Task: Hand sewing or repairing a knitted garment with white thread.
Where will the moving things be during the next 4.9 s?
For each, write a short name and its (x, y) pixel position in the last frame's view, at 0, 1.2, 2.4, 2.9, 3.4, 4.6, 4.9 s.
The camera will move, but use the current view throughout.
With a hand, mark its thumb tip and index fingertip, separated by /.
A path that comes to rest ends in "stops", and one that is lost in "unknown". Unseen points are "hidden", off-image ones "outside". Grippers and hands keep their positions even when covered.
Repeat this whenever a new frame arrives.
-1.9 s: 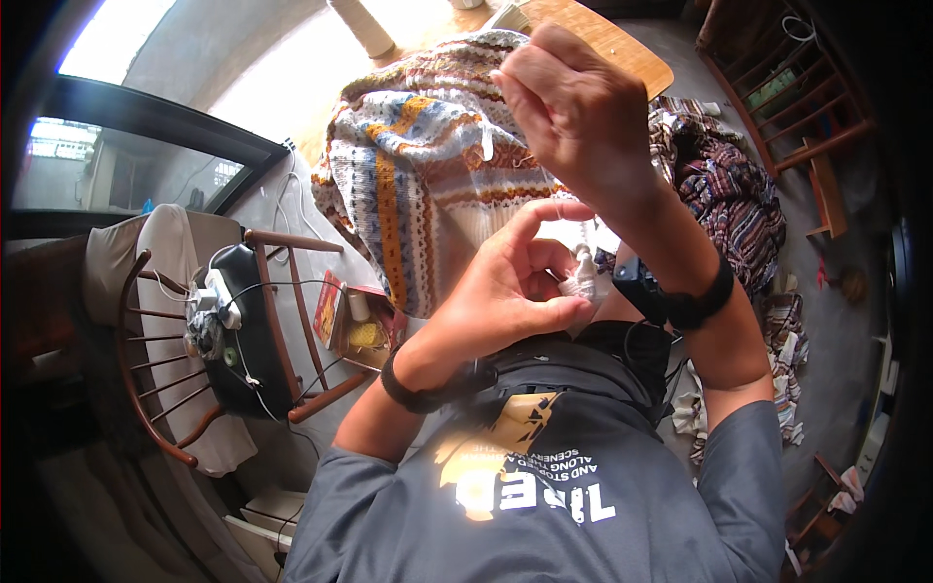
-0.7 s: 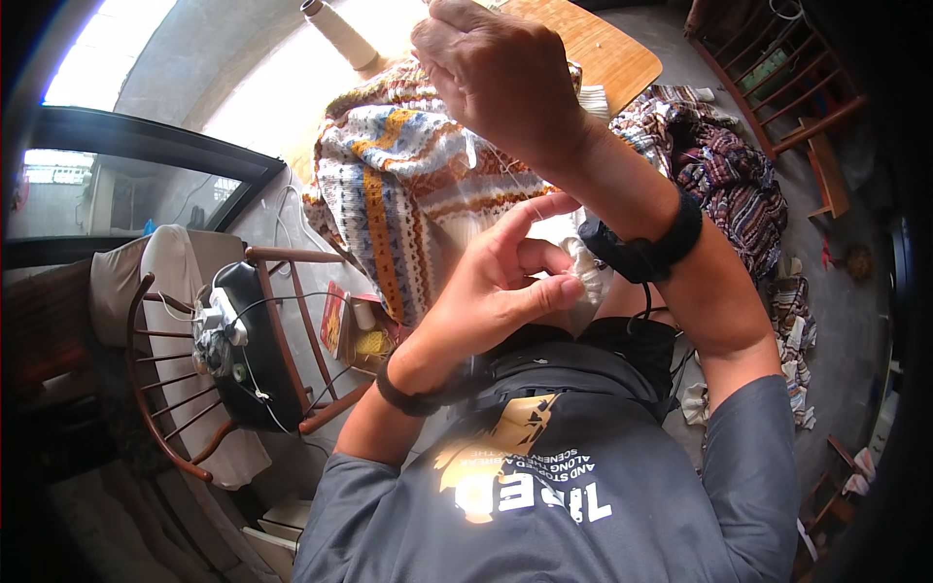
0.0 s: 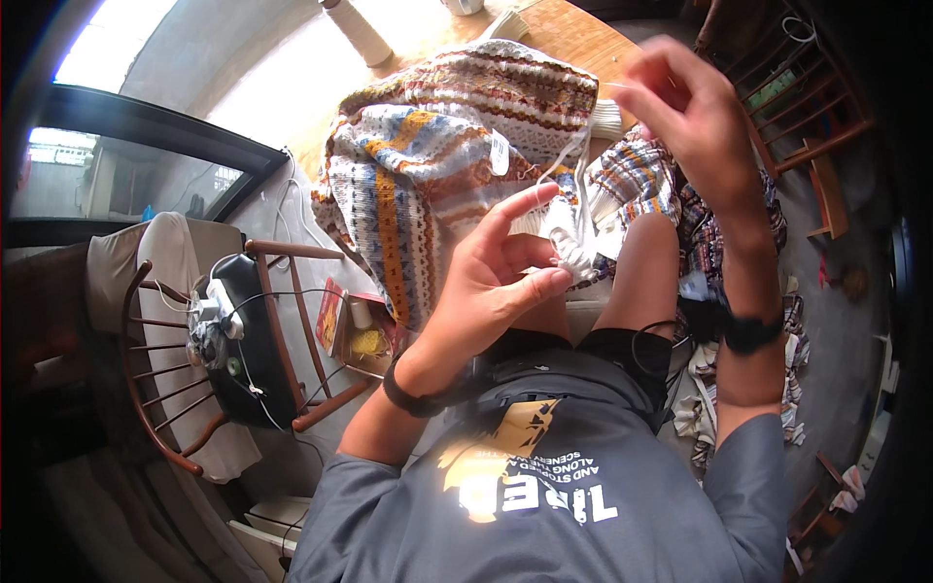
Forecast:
patterned knitted sweater with white trim: (459, 163) (453, 171) (453, 173) (448, 168) (396, 150) (442, 162) (445, 165)
sewing needle with white thread: (601, 90) (588, 272) (611, 279) (614, 273) (674, 224) (789, 114) (569, 265)
left hand: (569, 277)/(545, 185) (558, 268)/(554, 243) (573, 290)/(577, 274) (582, 283)/(575, 274) (437, 303)/(433, 299) (553, 266)/(552, 257) (550, 260)/(550, 251)
right hand: (610, 89)/(617, 83) (588, 283)/(586, 272) (603, 291)/(599, 281) (614, 284)/(611, 273) (721, 197)/(716, 174) (827, 87)/(813, 71) (596, 273)/(594, 263)

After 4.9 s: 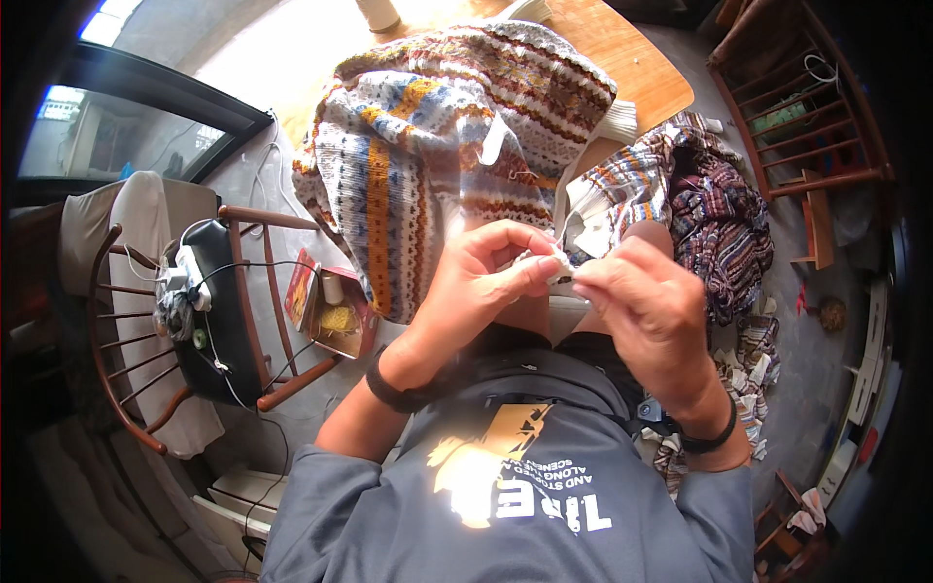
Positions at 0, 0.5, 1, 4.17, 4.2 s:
patterned knitted sweater with white trim: (449, 146) (448, 145) (449, 147) (424, 157) (423, 157)
left hand: (551, 264)/(551, 253) (553, 266)/(558, 262) (556, 274)/(561, 269) (565, 271)/(567, 227) (565, 271)/(568, 225)
right hand: (599, 284)/(599, 274) (585, 274)/(580, 261) (583, 283)/(585, 278) (591, 283)/(597, 277) (591, 282)/(596, 277)

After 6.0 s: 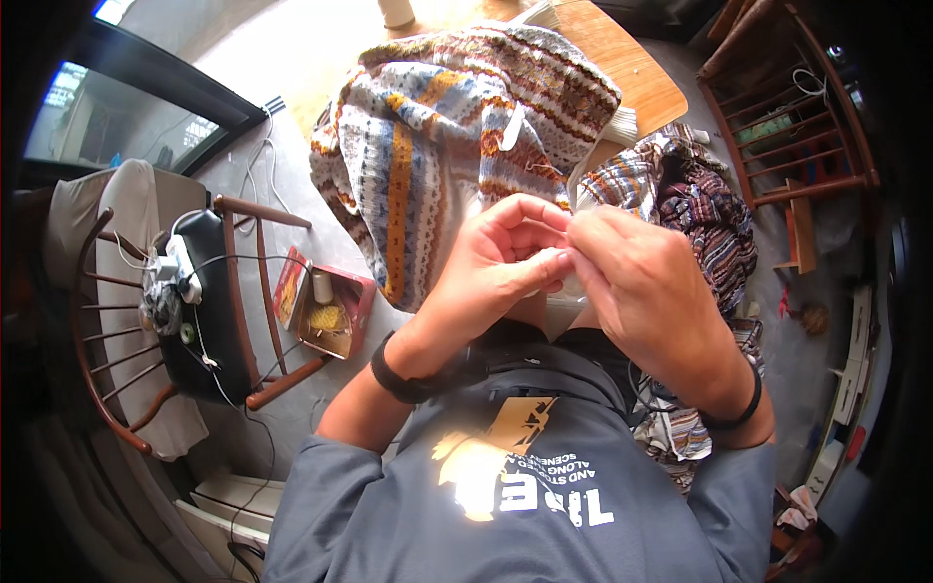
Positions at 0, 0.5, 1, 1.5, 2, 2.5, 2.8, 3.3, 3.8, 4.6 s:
patterned knitted sweater with white trim: (455, 138) (451, 123) (394, 128) (449, 145) (462, 122) (456, 130) (438, 128) (429, 135) (431, 141) (432, 142)
sewing needle with white thread: hidden (392, 147) hidden (470, 265) (620, 313) (654, 325) (662, 315) (522, 271) hidden hidden
left hand: (569, 255)/(563, 218) (528, 243)/(528, 210) (497, 269)/(510, 246) (448, 337)/(463, 313) (469, 125)/(447, 89) (442, 216)/(447, 197) (460, 236)/(442, 210) (455, 256)/(458, 227) (472, 273)/(472, 228) (464, 272)/(440, 221)
right hand: (572, 246)/(573, 227) (450, 79)/(452, 92) (494, 57)/(461, 70) unknown

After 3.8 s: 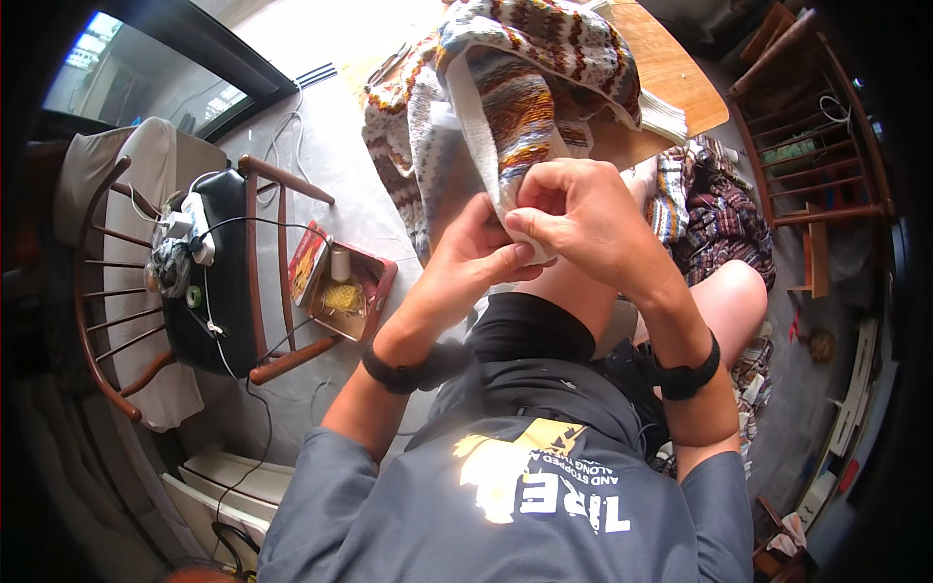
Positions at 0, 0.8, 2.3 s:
left hand: (529, 245)/(528, 201) (519, 244)/(497, 189) (540, 247)/(540, 226)
right hand: (520, 214)/(530, 210) (532, 216)/(538, 230) (578, 253)/(581, 246)

